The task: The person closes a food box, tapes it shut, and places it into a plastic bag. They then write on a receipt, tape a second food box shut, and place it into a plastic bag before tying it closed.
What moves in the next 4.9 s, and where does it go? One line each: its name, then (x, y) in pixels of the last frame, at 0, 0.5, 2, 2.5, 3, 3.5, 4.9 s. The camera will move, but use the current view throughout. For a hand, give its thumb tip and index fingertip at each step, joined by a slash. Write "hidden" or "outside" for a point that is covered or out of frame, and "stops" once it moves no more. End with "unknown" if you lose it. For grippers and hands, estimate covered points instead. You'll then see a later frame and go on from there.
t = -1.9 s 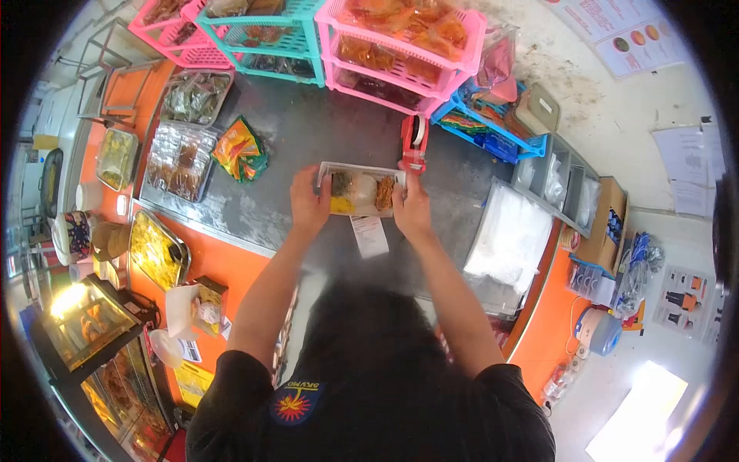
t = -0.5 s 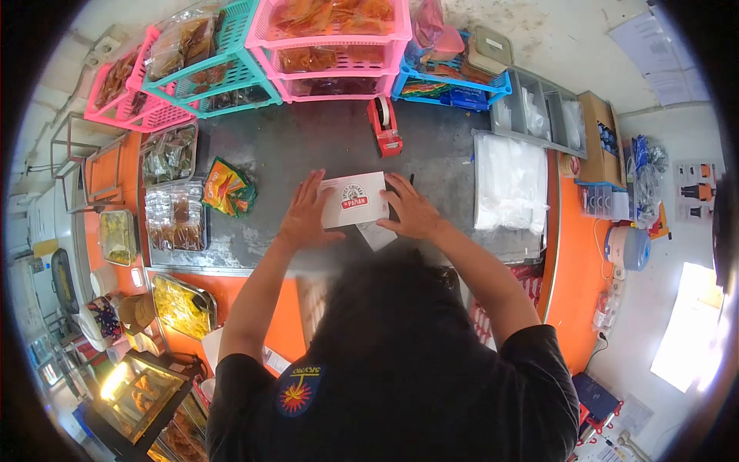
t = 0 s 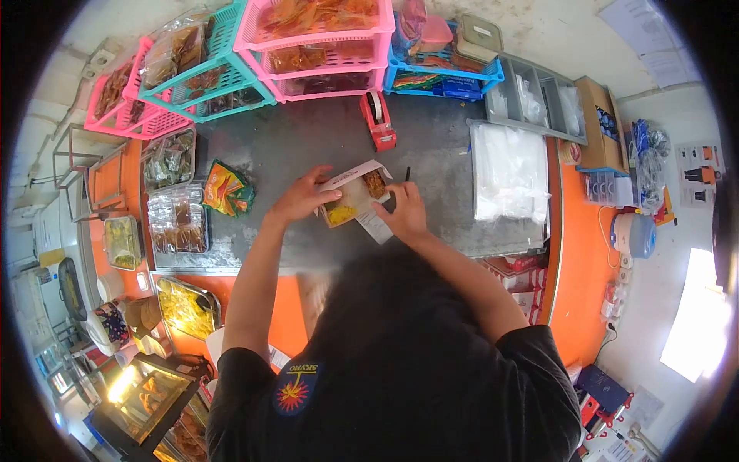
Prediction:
left hand: (340, 192)/(330, 163) (340, 189)/(329, 163) (361, 220)/(321, 194) (328, 213)/(315, 196) (307, 212)/(308, 194) (320, 217)/(295, 192) (342, 220)/(362, 203)
right hand: (378, 203)/(389, 188) (376, 191)/(380, 184) (400, 180)/(399, 157) (387, 181)/(382, 163) (390, 193)/(380, 178) (390, 210)/(380, 182) (380, 215)/(367, 182)

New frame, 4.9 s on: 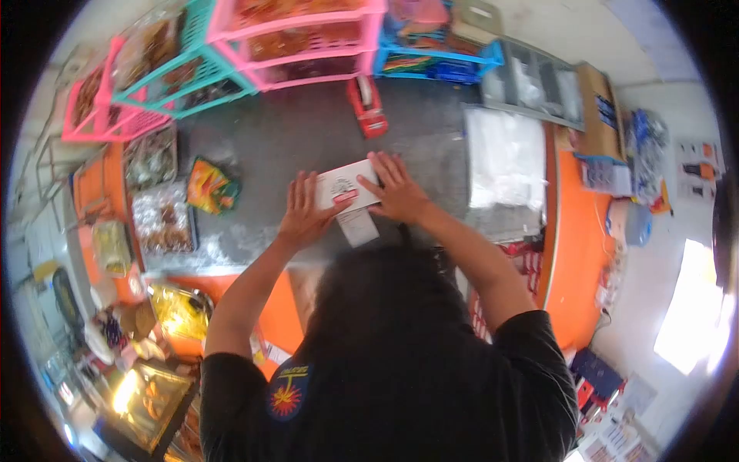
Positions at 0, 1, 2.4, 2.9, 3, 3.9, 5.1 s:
white and red food box: (348, 188) (369, 183) (370, 182) (372, 180) (373, 180) (379, 184) (379, 184)
clear plastic bag: hidden hidden hidden hidden hidden (521, 197) (600, 185)
left hand: (332, 215)/(353, 197) (370, 137)/(370, 117) (374, 211)/(374, 174) (377, 198)/(376, 178) (378, 195)/(375, 179) (426, 236)/(417, 201) (596, 195)/(596, 139)
right hand: (371, 207)/(357, 174) (382, 120)/(388, 110) (392, 193)/(400, 181) (382, 194)/(398, 186) (383, 193)/(398, 187) (534, 211)/(535, 203) (615, 165)/(608, 166)

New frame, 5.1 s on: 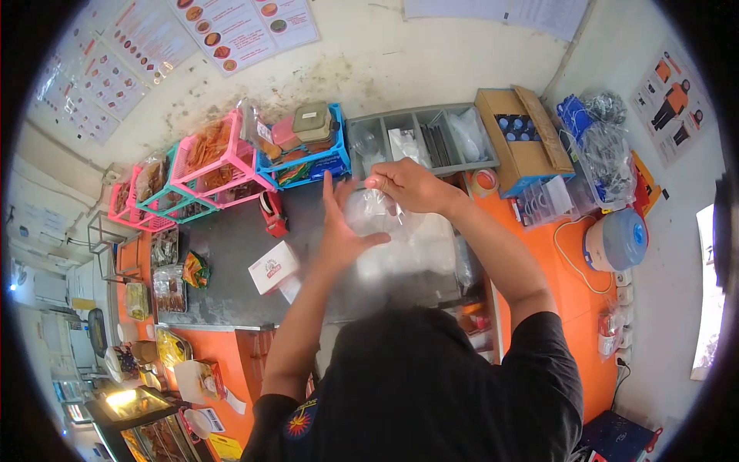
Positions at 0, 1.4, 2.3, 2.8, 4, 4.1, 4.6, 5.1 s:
clear plastic bag: (375, 215) (380, 264) (386, 233) (373, 219) (372, 239) (373, 237) (388, 200) (340, 252)
left hand: (387, 227)/(341, 175) (381, 260)/(370, 253) (359, 227)/(350, 217) (326, 255)/(328, 241) (355, 261)/(356, 270) (354, 262)/(356, 269) (352, 225)/(360, 233) (304, 241)/(308, 245)
right hand: (367, 185)/(382, 190) (372, 244)/(377, 254) (411, 192)/(420, 184) (452, 217)/(450, 207) (407, 137)/(414, 133) (406, 142)/(415, 137) (408, 127)/(403, 128) (353, 236)/(352, 235)

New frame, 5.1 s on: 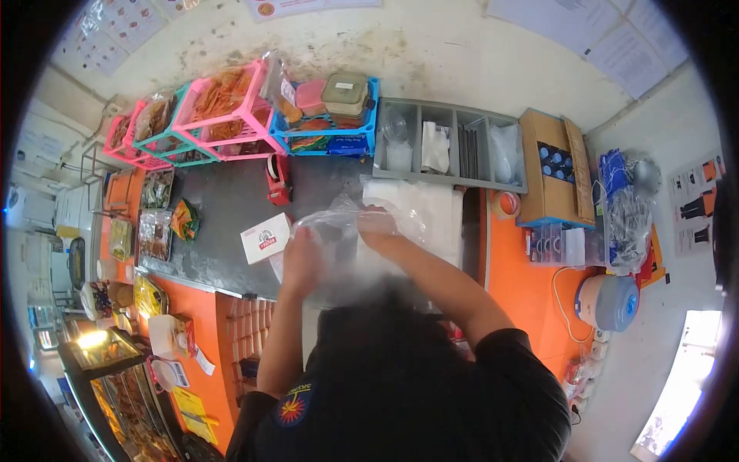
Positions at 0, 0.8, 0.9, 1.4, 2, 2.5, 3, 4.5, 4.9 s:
white and red food box: (267, 238) (267, 238) (267, 238) (267, 238) (252, 221) (300, 273) (304, 275) (310, 273) (311, 271)
white paper receipt: (277, 266) (277, 266) (277, 266) (277, 266) (277, 266) (277, 266) (255, 228) (321, 281) (325, 277)
clear plastic bag: (344, 245) (319, 261) (318, 262) (315, 297) (294, 285) (288, 262) (288, 273) (307, 265) (305, 270)
wrapped black straw: hidden (471, 143) (471, 144) (292, 197) hidden hidden (239, 218) (317, 284) (359, 283)
left hand: (308, 227)/(311, 230) (284, 277)/(289, 281) (285, 281)/(290, 285) (279, 294)/(283, 299) (259, 264)/(269, 281) (258, 245)/(268, 254) (275, 267)/(279, 264) (307, 291)/(306, 270) (314, 291)/(309, 266)
right hand: (360, 229)/(360, 226) (462, 156)/(467, 155) (464, 154)/(470, 157) (312, 202)/(309, 195) (234, 250)/(239, 203) (303, 285)/(291, 250) (254, 226)/(253, 217) (320, 290)/(328, 278) (336, 285)/(345, 286)

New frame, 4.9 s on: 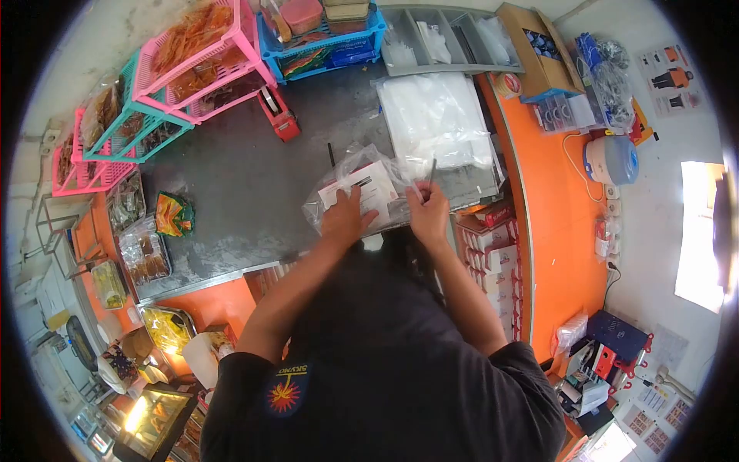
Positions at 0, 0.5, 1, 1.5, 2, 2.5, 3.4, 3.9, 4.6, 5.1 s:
white and red food box: (359, 192) (357, 194) (354, 187) (351, 190) (336, 193) (336, 193) (352, 186) (346, 190) (343, 191) (328, 195)
clear plastic bag: (359, 188) (357, 194) (353, 192) (345, 190) (331, 172) (349, 181) (349, 182) (343, 195) (343, 181) (335, 186)
wrapped black straw: (432, 176) (433, 191) (427, 190) (355, 178) hidden hidden hidden hidden hidden hidden
left hand: (375, 210)/(356, 186) (380, 214)/(357, 175) (369, 205)/(352, 169) (344, 213)/(331, 171) (288, 187)/(282, 154) (298, 190)/(299, 155) (365, 203)/(354, 174) (358, 210)/(349, 182) (336, 200)/(333, 174) (322, 210)/(291, 166)
right hand: (409, 187)/(415, 186) (421, 196)/(427, 195) (410, 213)/(417, 197) (373, 196)/(374, 186) (338, 174)/(335, 169) (355, 185)/(351, 173) (395, 164)/(407, 154) (386, 198)/(388, 205) (357, 195)/(355, 169) (360, 190)/(354, 174)

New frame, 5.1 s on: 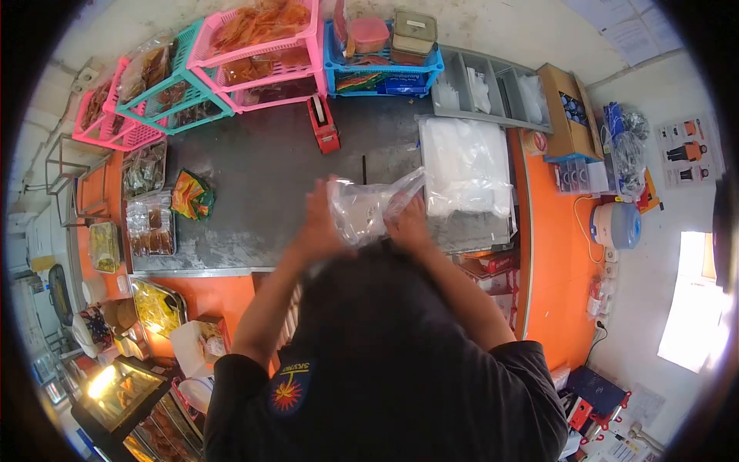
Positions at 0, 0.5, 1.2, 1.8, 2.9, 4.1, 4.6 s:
white and red food box: (365, 215) (365, 215) (363, 217) (356, 212) (409, 187) (360, 208) (365, 211)
clear plastic bag: (369, 208) (371, 207) (353, 196) (347, 211) (387, 160) (359, 210) (365, 217)
clear plastic spoon: hidden hidden hidden hidden hidden (444, 89) (426, 115)
left hand: (353, 228)/(335, 179) (378, 226)/(377, 205) (360, 234)/(349, 197) (358, 213)/(346, 196) (368, 159)/(371, 140) (362, 221)/(354, 208) (348, 224)/(348, 218)
right hand: (389, 217)/(387, 200) (356, 227)/(358, 205) (338, 205)/(342, 187) (330, 226)/(332, 221) (393, 200)/(419, 166) (449, 99)/(447, 100) (430, 121)/(431, 119)

